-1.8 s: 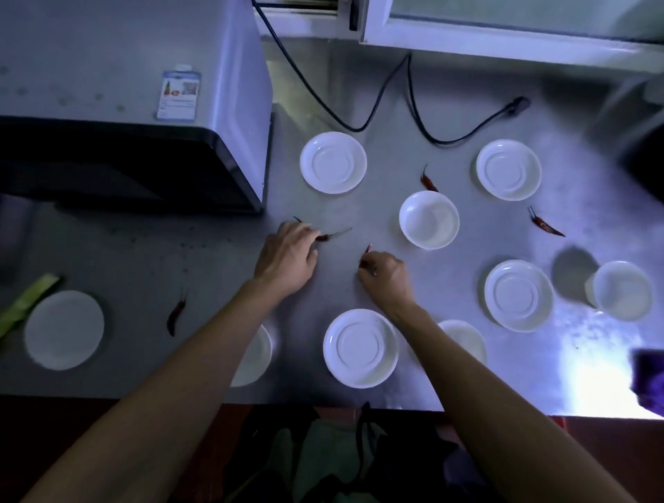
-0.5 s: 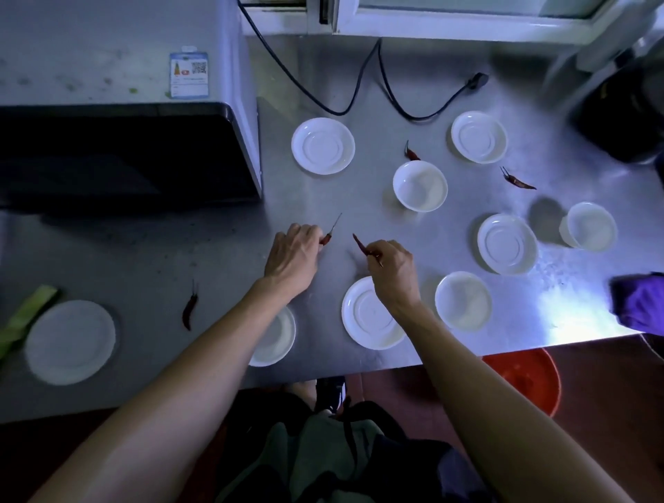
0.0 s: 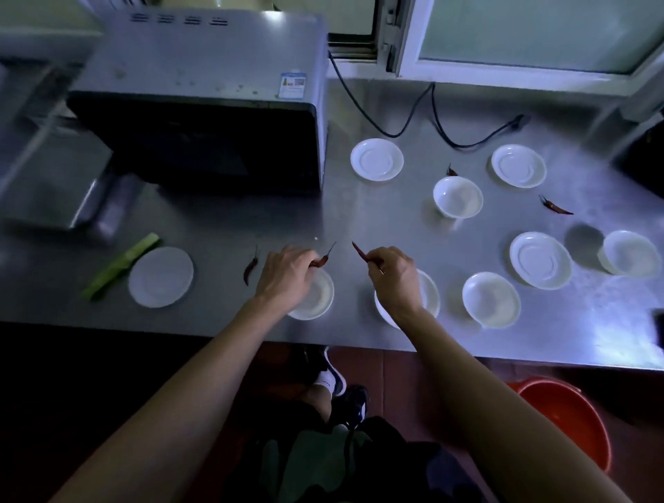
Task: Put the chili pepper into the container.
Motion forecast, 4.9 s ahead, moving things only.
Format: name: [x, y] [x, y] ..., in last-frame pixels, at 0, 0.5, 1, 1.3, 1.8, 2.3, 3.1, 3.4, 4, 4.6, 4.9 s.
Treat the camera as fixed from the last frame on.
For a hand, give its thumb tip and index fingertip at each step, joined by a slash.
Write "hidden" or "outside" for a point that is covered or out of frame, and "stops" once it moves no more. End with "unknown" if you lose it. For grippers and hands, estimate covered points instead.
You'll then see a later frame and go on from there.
red chili pepper: [320, 261] [199, 288] [35, 315] outside outside [12, 188] [37, 113] [47, 98] [83, 110] [73, 113] [73, 113]
red chili pepper: [363, 255] [241, 269] [78, 285] [34, 285] [26, 230] [40, 157] [51, 110] [62, 100] [93, 100] [69, 88] [73, 104]
left hand: [311, 265]/[317, 261] [179, 296]/[186, 293] [1, 325]/[16, 315] outside outside outside [12, 108]/[16, 104] [25, 91]/[29, 89] [63, 96]/[68, 94] [33, 97]/[39, 94] [27, 94]/[34, 93]
right hand: [376, 266]/[370, 260] [253, 278]/[245, 276] [80, 291]/[68, 292] [34, 290]/[27, 288] [27, 231]/[16, 229] [39, 157]/[32, 153] [44, 108]/[43, 105] [54, 96]/[49, 92] [88, 100]/[82, 94] [67, 85]/[64, 81] [66, 89]/[67, 88]

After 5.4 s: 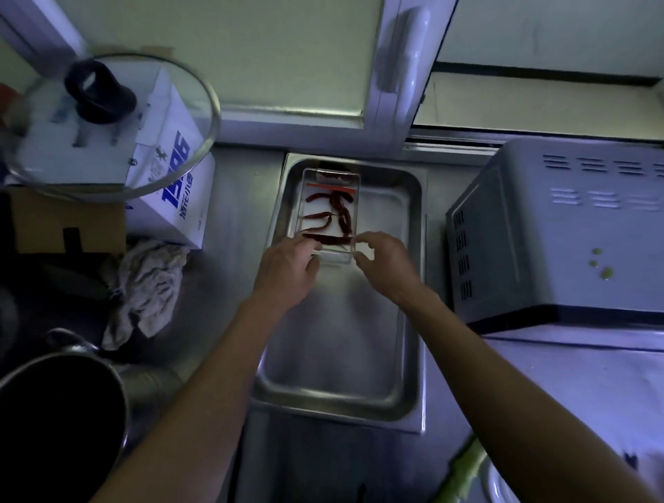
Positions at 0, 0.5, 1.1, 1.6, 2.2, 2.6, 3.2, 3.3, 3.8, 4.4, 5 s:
red chili pepper: [631, 460] [631, 460] [631, 460] [631, 460] [631, 460] [634, 467] [639, 478] [656, 481] outside outside outside
left hand: [316, 257]/[319, 246] [378, 365]/[375, 342] [509, 452]/[514, 424] outside outside outside/[658, 501] [657, 484]/[641, 474] outside/[662, 481] outside outside outside
right hand: [357, 251]/[356, 239] [423, 359]/[416, 337] [562, 484]/[555, 456] outside outside outside outside outside outside outside outside

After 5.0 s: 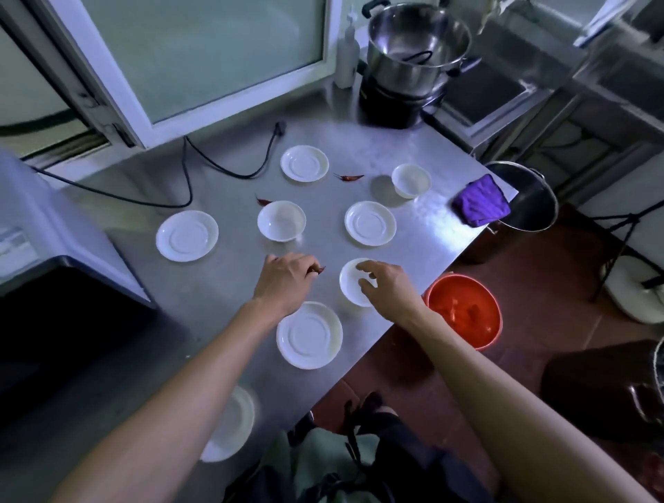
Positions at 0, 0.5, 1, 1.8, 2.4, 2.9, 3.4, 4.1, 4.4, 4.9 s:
red chili pepper: [315, 270] [320, 218] [335, 193] [331, 190] [315, 224] [281, 362] outside outside outside outside
red chili pepper: [351, 177] [351, 177] [350, 176] [343, 179] [326, 199] [287, 311] [186, 490] outside outside outside
left hand: [312, 268]/[316, 270] [318, 217]/[320, 219] [335, 190]/[335, 192] [332, 187]/[333, 187] [317, 227]/[319, 220] [286, 366]/[288, 359] outside outside outside outside
right hand: [366, 280]/[359, 266] [358, 214]/[351, 209] [366, 177]/[353, 172] [351, 173]/[348, 175] [334, 195]/[328, 195] [301, 315]/[295, 320] outside outside outside outside

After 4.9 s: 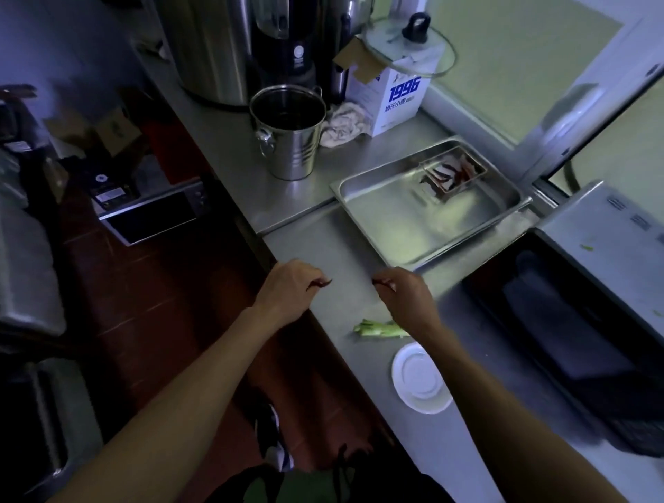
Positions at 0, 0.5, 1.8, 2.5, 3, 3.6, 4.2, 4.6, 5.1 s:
red chili pepper: [320, 283] [348, 251] [447, 177] [448, 177] [441, 173] [441, 173] [441, 173] [441, 173] hidden
red chili pepper: [380, 282] [398, 247] [471, 178] [471, 179] [459, 155] [446, 160] [445, 151] hidden hidden
left hand: [319, 283]/[325, 278] [347, 248]/[355, 246] [449, 169]/[457, 167] [444, 174]/[447, 176] [430, 160]/[436, 159] [431, 160]/[438, 158] [429, 172]/[435, 169] [430, 194]/[440, 191] [460, 321]/[476, 318]
right hand: [382, 287]/[374, 280] [398, 256]/[394, 248] [464, 191]/[464, 183] [464, 190]/[464, 185] [454, 164]/[453, 161] [451, 162]/[451, 162] [444, 193]/[449, 193] [441, 224]/[456, 221] [467, 378]/[494, 379]

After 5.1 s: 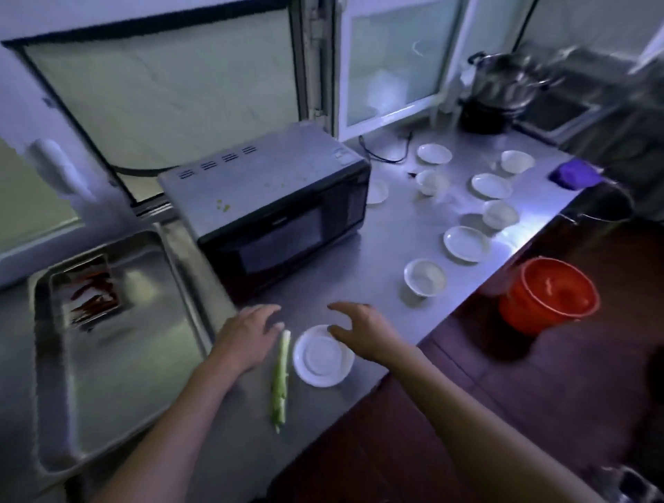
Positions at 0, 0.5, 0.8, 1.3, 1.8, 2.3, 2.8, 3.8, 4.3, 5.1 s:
red chili pepper: [413, 174] [413, 174] [413, 174] [413, 174] [413, 174] [413, 174] [413, 174] [413, 174] [412, 173] [418, 155]
left hand: [280, 323]/[277, 306] [432, 304]/[427, 289] [448, 302]/[443, 289] [482, 246]/[481, 239] [532, 227]/[527, 223] [534, 204]/[529, 200] [469, 179]/[463, 175] [414, 166]/[407, 168] [410, 171]/[406, 174] [422, 171]/[414, 171]
right hand: [330, 327]/[329, 303] [482, 323]/[477, 305] [495, 319]/[488, 304] [518, 264]/[514, 252] [573, 230]/[568, 219] [576, 202]/[567, 194] [499, 174]/[492, 169] [422, 163]/[416, 161] [417, 174]/[414, 173] [422, 155]/[419, 155]

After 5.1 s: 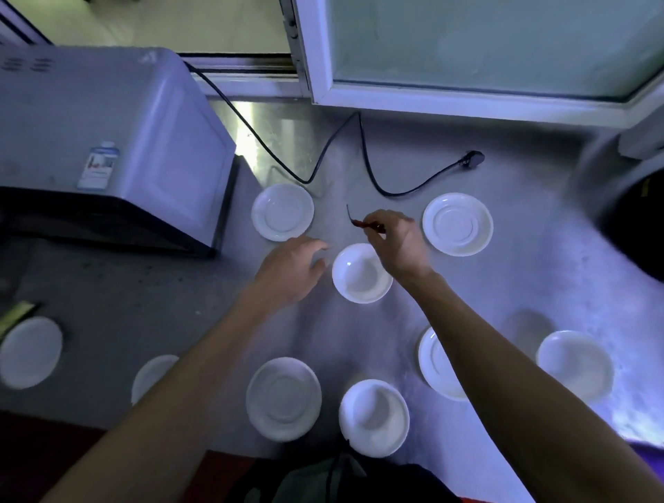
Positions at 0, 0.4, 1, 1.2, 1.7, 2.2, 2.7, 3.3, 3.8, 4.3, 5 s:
red chili pepper: [365, 224] [298, 261] [45, 363] outside outside outside outside outside outside outside outside
left hand: [323, 259]/[325, 245] [255, 289]/[255, 268] [25, 401]/[30, 369] outside outside outside outside outside outside outside outside
right hand: [371, 229]/[368, 224] [307, 264]/[297, 260] [71, 364]/[39, 364] outside outside outside outside outside outside outside outside

